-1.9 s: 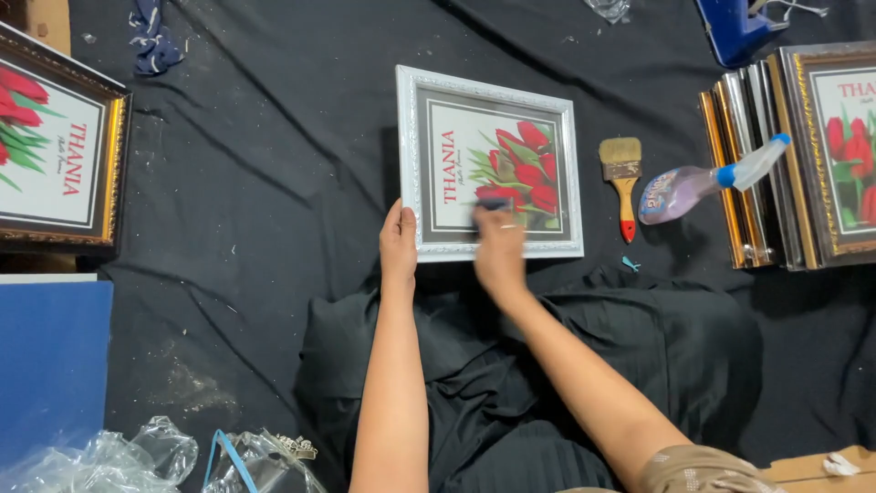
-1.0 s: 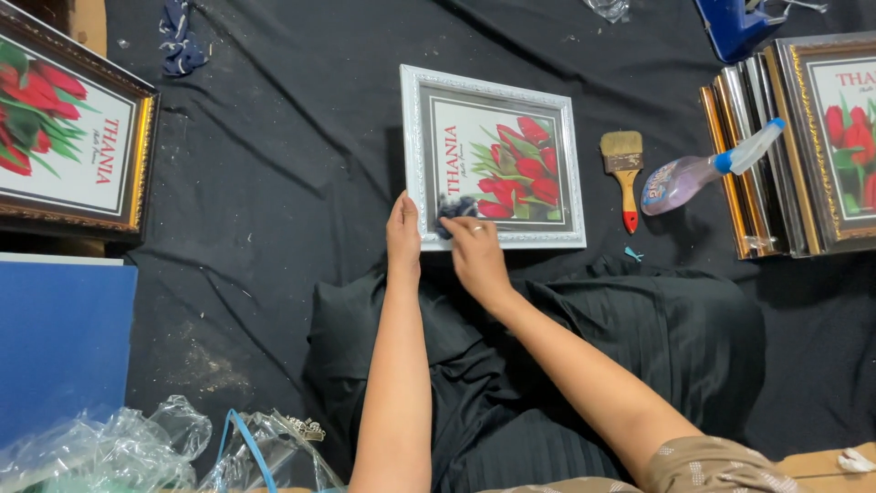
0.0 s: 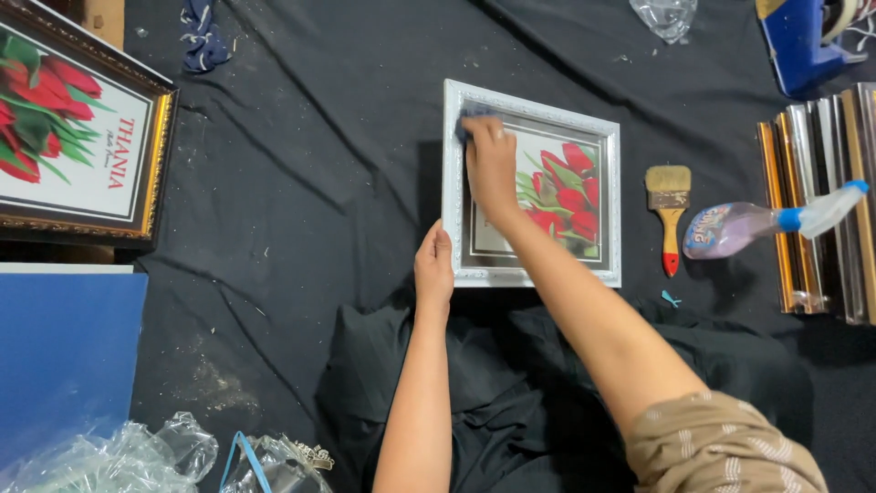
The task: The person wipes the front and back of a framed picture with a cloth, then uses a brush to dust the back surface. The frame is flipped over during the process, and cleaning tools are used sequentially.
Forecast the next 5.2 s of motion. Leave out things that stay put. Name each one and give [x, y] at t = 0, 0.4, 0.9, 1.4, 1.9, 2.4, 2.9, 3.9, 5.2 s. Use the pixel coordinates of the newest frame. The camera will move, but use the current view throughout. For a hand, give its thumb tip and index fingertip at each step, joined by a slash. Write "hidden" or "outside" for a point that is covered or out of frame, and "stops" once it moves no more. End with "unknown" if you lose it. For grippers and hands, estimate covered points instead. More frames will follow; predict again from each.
white picture frame with red tulip print: [535, 189] [532, 186] [541, 194] [539, 197] [540, 212] [564, 225] [564, 219] [570, 221] [580, 255]
dark blue wiping cloth: [472, 120] [552, 106] [617, 197] [468, 248] [576, 252] [619, 232] [569, 242] [582, 250] [691, 240]
left hand: [439, 229]/[441, 219] [444, 220]/[446, 211] [443, 226]/[445, 216] [428, 237]/[438, 224] [444, 246]/[450, 225] [430, 252]/[446, 237] [482, 263]/[453, 241] [479, 264]/[453, 245] [488, 289]/[454, 270]
right hand: [473, 147]/[463, 127] [550, 133]/[542, 117] [605, 222]/[607, 207] [470, 281]/[455, 251] [568, 289]/[564, 261] [612, 254]/[598, 251] [558, 281]/[539, 259] [562, 273]/[559, 263] [656, 266]/[658, 250]

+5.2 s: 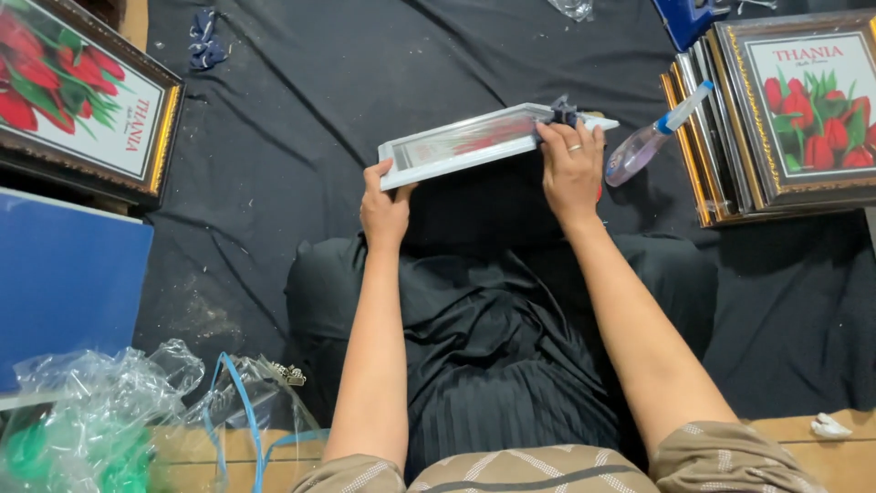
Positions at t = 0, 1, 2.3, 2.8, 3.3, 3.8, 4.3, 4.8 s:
dark blue wiping cloth: [561, 114] [411, 161] [590, 122] [541, 132] [559, 135] [561, 137] [391, 160] [596, 122]
left hand: [416, 179]/[388, 165] [407, 191]/[390, 171] [408, 181]/[383, 165] [408, 180]/[384, 164] [408, 180]/[384, 162] [408, 179]/[385, 163] [399, 183]/[382, 167] [411, 181]/[385, 166]
right hand: [542, 142]/[540, 126] [411, 188]/[402, 178] [579, 141]/[568, 134] [537, 149]/[524, 142] [546, 150]/[540, 142] [542, 151]/[531, 148] [378, 191]/[370, 175] [573, 147]/[577, 126]

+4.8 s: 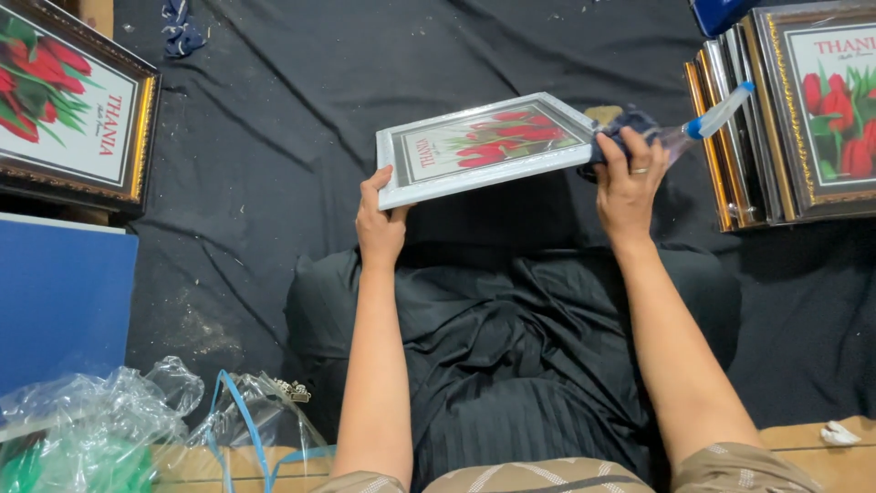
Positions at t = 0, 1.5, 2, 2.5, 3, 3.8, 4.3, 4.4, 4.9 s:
white picture frame with red tulip print: [490, 141] [517, 151] [516, 148] [495, 146] [490, 147] stops
dark blue wiping cloth: [623, 133] [588, 212] [565, 218] [576, 204] [483, 207] [584, 170] [443, 202] [436, 202] [452, 204]
left hand: [417, 197]/[388, 181] [486, 190]/[472, 180] [457, 201]/[461, 215] [435, 201]/[450, 215] [434, 203]/[443, 210] [426, 197]/[438, 207] stops
right hand: [595, 159]/[600, 136] [593, 175]/[581, 180] [569, 183]/[575, 197] [593, 192]/[585, 178] [475, 241]/[465, 215] [578, 180]/[578, 165] [442, 224]/[434, 209] [436, 233]/[426, 219] [447, 227]/[439, 221]

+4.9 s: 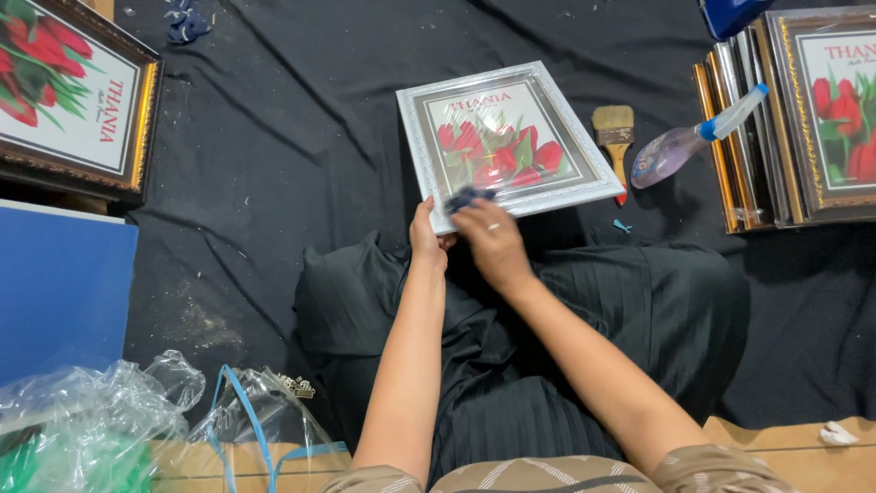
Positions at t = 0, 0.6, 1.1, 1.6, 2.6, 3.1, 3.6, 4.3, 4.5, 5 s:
white picture frame with red tulip print: [498, 140] [499, 141] [499, 140] [496, 141] [463, 141] [464, 141] [515, 148] [499, 144] [494, 148] [501, 143]
dark blue wiping cloth: [467, 200] [575, 176] [591, 174] [467, 203] [520, 210] [561, 206] [574, 216] [544, 181] [478, 211] [496, 195]
left hand: [433, 196]/[443, 205] [433, 192]/[442, 203] [432, 193]/[443, 204] [428, 195]/[438, 206] [487, 187]/[478, 187] [449, 189]/[428, 180] [448, 182]/[456, 182] [429, 180]/[452, 194] [427, 183]/[444, 197] [422, 187]/[448, 193]
right hand: [461, 224]/[454, 217] [578, 198]/[567, 196] [588, 196]/[580, 190] [478, 228]/[455, 221] [527, 237]/[516, 219] [573, 187]/[565, 190] [579, 180]/[576, 187] [538, 207]/[540, 182] [461, 250]/[459, 223] [465, 229]/[461, 204]

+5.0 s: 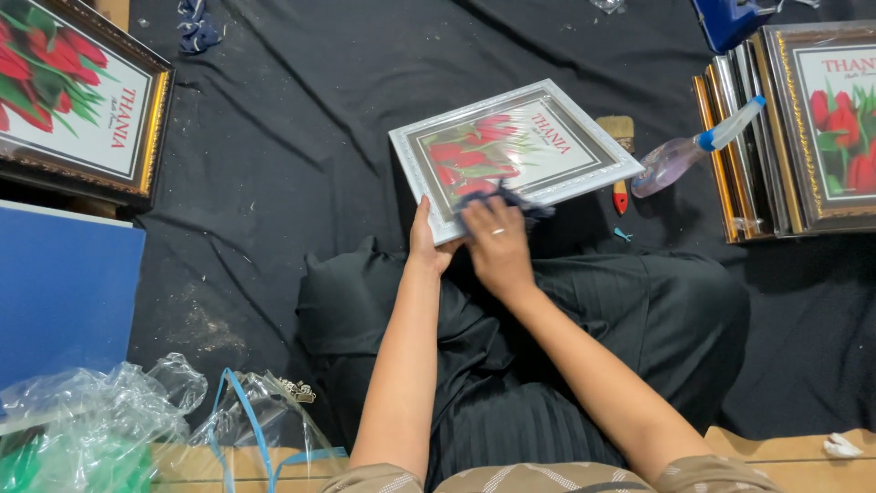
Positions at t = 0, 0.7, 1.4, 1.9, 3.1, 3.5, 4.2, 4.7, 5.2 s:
dark blue wiping cloth: [498, 203] [501, 201] [585, 168] [619, 156] [450, 214] [579, 172] [554, 185] [525, 190] [603, 164]
left hand: [426, 194]/[451, 200] [424, 194]/[447, 200] [416, 194]/[440, 201] [416, 194]/[440, 200] [414, 200]/[435, 207] [414, 195]/[437, 205] [415, 197]/[438, 206] [415, 195]/[437, 203] [382, 200]/[427, 197]
right hand: [468, 236]/[464, 211] [474, 235]/[465, 211] [575, 190]/[575, 169] [604, 173]/[613, 153] [439, 249]/[425, 227] [570, 202]/[567, 175] [542, 214]/[533, 193] [528, 214]/[507, 198] [599, 179]/[589, 165]

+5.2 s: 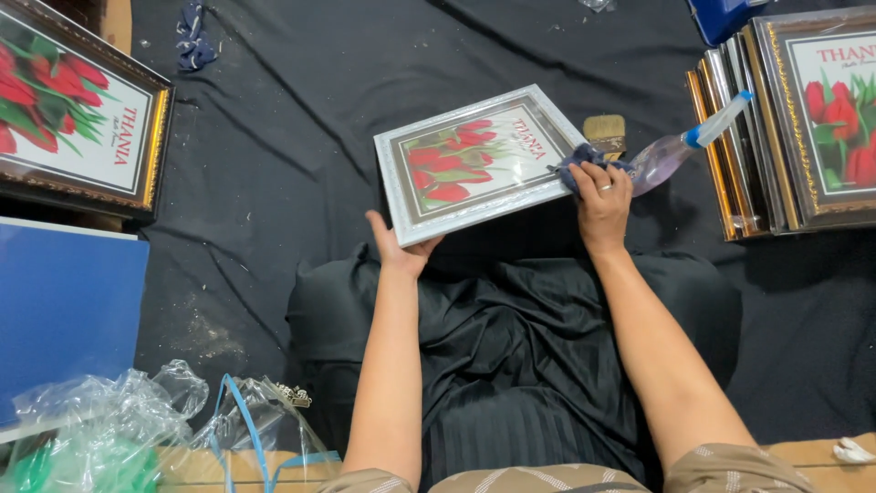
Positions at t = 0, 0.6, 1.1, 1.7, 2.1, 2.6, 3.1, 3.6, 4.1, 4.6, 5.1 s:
white picture frame with red tulip print: [486, 159] [454, 174] [446, 176] [523, 161] [510, 162] [491, 156] [486, 154] stops
dark blue wiping cloth: [586, 164] [532, 214] [591, 206] [581, 243] [556, 242] [558, 222] [463, 220] [474, 209] [471, 209] [471, 206] [572, 170]
left hand: [367, 207]/[414, 202] [485, 199]/[475, 207] [481, 208]/[461, 207] [486, 189]/[479, 183] [457, 214]/[474, 225] [429, 211]/[452, 218] [435, 219]/[449, 219] [432, 210]/[446, 215] [429, 210]/[444, 215] [431, 214]/[444, 217] [426, 212]/[438, 219]
right hand: [583, 180]/[572, 166] [542, 227]/[522, 215] [613, 187]/[613, 190] [608, 180]/[575, 180] [586, 185]/[552, 186] [557, 214]/[562, 214] [442, 261]/[433, 236] [473, 240]/[460, 221] [473, 240]/[459, 218] [461, 238]/[451, 221] [567, 194]/[571, 171]

